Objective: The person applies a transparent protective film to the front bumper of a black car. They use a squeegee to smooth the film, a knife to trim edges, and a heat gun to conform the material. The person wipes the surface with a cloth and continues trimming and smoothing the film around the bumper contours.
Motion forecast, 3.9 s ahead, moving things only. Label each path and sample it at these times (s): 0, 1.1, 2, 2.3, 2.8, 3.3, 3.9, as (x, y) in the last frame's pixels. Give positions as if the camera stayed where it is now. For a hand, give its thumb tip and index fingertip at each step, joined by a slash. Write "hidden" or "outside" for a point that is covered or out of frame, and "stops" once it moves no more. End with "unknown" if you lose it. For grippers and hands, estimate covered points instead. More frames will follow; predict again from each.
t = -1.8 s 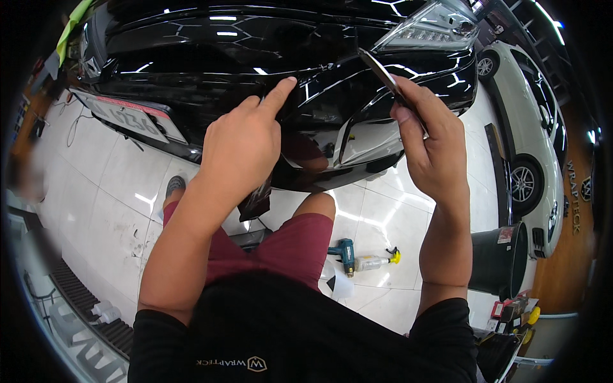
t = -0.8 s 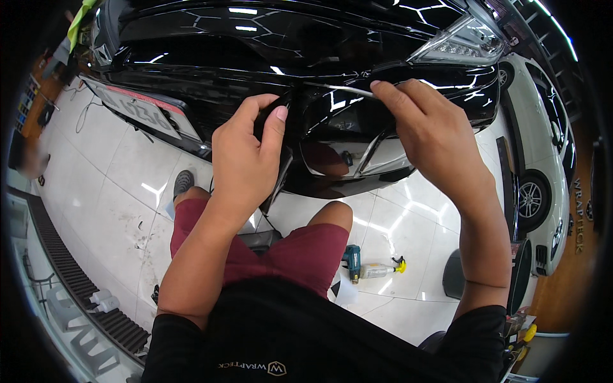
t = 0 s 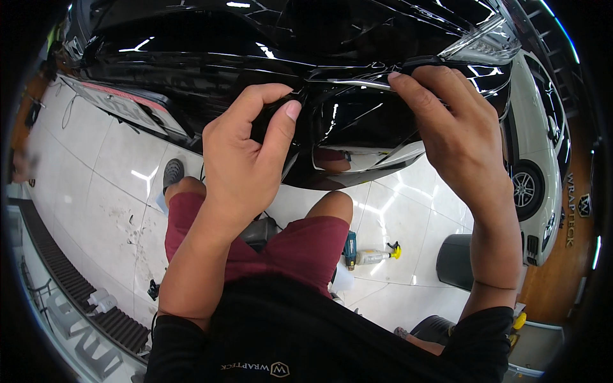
slim metal utility knife: (371, 83) (396, 80) (419, 78) (422, 82) (429, 80) (426, 76) (429, 65)
black wrap film offcut: (287, 158) (312, 134) (312, 135) (314, 129) (317, 108) (338, 122) (379, 131)
left hand: (293, 107)/(291, 95) (300, 126)/(307, 110) (303, 127)/(309, 112) (301, 125)/(312, 109) (302, 132)/(318, 114) (318, 159)/(335, 139) (361, 177)/(382, 155)
right hand: (422, 105)/(397, 77) (445, 100)/(417, 73) (464, 100)/(434, 69) (465, 104)/(440, 75) (474, 99)/(449, 72) (474, 94)/(453, 68) (480, 70)/(462, 54)

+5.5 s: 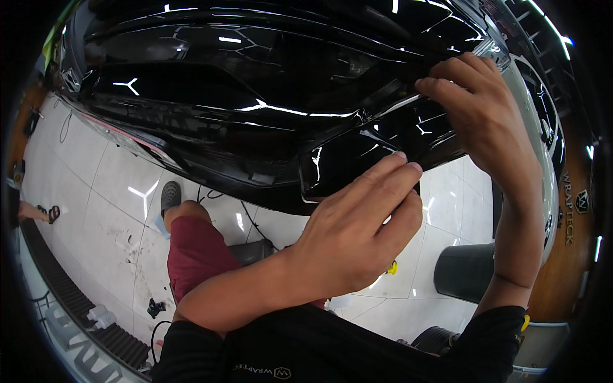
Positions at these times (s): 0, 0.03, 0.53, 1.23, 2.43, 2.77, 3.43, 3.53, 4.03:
slim metal utility knife: (407, 101) (407, 100) (480, 116) (498, 218) hidden hidden hidden hidden hidden
black wrap film offcut: (388, 146) (387, 145) (417, 156) (383, 245) hidden hidden hidden hidden hidden
yellow microfiber cloth: hidden hidden hidden hidden hidden hidden (131, 77) (260, 103) (158, 126)
left hand: (394, 210)/(406, 196) (395, 209)/(406, 196) (412, 204)/(423, 188) (452, 278)/(465, 263) (143, 285)/(144, 275) unknown
right hand: (449, 102)/(432, 85) (449, 101)/(432, 85) (484, 142)/(468, 143) (505, 221)/(487, 217) unknown

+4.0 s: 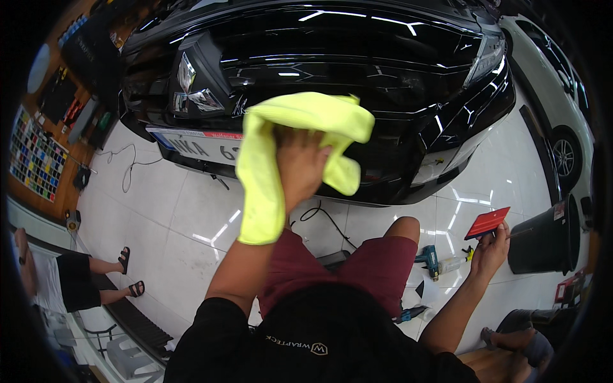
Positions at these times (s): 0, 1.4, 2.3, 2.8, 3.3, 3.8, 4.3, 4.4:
slim metal utility knife: hidden (391, 262) (411, 94) outside (394, 180) (402, 186) (396, 177) (388, 164)
yellow microfiber cloth: (292, 139) (328, 144) outside outside outside stops
red squeegee with blue edge: (488, 223) (382, 278) (501, 155) outside hidden hidden hidden hidden
left hand: (323, 149)/(317, 125) (351, 153)/(360, 124) unknown
right hand: (502, 224)/(498, 216) (393, 271)/(394, 266) (526, 153)/(518, 142) outside (372, 175)/(389, 175) (378, 184)/(407, 186) (376, 178)/(407, 172) (370, 172)/(401, 165)

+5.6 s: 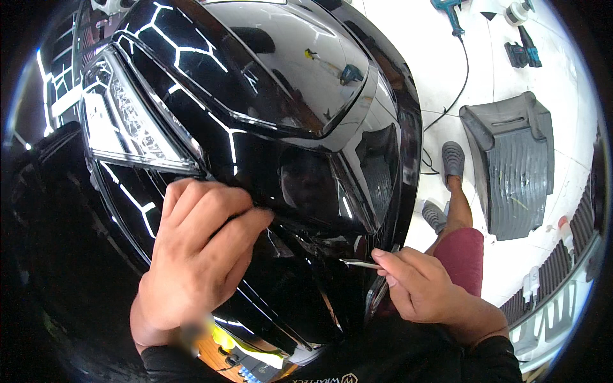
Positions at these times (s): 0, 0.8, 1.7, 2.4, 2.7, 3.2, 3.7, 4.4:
slim metal utility knife: (365, 264) (331, 208) (323, 207) (318, 211) (323, 210) (329, 210) (334, 214) (344, 219)
left hand: (247, 238)/(254, 226) (252, 181)/(232, 175) (254, 193)/(230, 192) (244, 189)/(229, 190) (265, 203)/(258, 192) (253, 197)/(242, 194) (262, 207)/(258, 195) (271, 209)/(256, 210)
right hand: (384, 277)/(377, 250) (361, 247)/(348, 222) (370, 243)/(340, 218) (367, 256)/(334, 221) (369, 249)/(336, 219) (371, 252)/(348, 225) (369, 254)/(352, 227) (364, 269)/(356, 236)

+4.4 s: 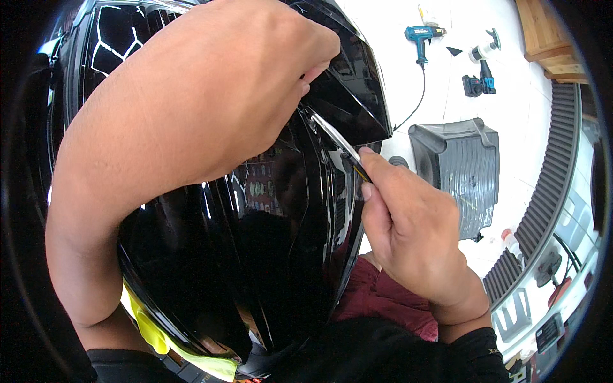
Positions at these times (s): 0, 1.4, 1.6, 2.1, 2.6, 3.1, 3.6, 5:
slim metal utility knife: (343, 146) (348, 161) (363, 160) (427, 164) (236, 248) (192, 339) stops
yellow microfiber cloth: (163, 342) (163, 342) (163, 342) (163, 342) (163, 342) (163, 342) (163, 342) (170, 301)
red squeegee with blue edge: hidden hidden hidden hidden (157, 325) (157, 325) (162, 306) (202, 345)
left hand: (299, 80)/(288, 69) (298, 90)/(301, 83) (278, 78)/(277, 71) outside (345, 376)/(353, 366) (373, 333)/(369, 330) (356, 326)/(356, 325) (202, 346)/(198, 344)
right hand: (365, 205)/(364, 153) (367, 203)/(362, 168) (373, 207)/(379, 170) (425, 200)/(423, 174) (359, 252)/(323, 180) (197, 327)/(193, 321) (181, 304)/(169, 291) (159, 271)/(160, 257)

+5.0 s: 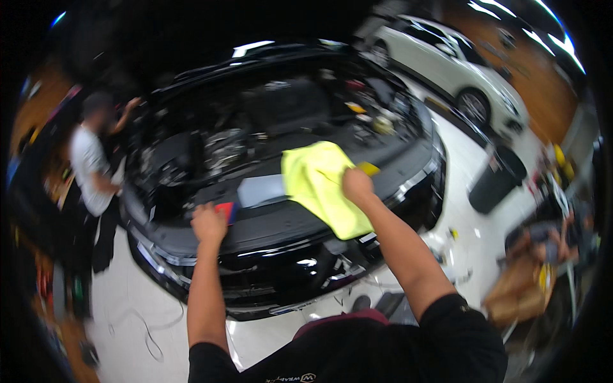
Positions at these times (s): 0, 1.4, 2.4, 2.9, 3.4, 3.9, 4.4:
yellow microfiber cloth: (326, 184) (458, 260) (425, 229) (417, 259) (362, 289) (393, 244) (386, 264)
left hand: (222, 212)/(212, 208) (459, 264)/(465, 256) (403, 283)/(399, 281) (396, 272)/(398, 256) (355, 281)/(355, 278) (411, 249)/(409, 238) (379, 256)/(373, 244)
right hand: (345, 177)/(348, 177) (464, 253)/(466, 255) (422, 215)/(422, 220) (406, 257)/(406, 261) (377, 193)/(377, 182) (475, 231)/(472, 231) (422, 262)/(427, 267)

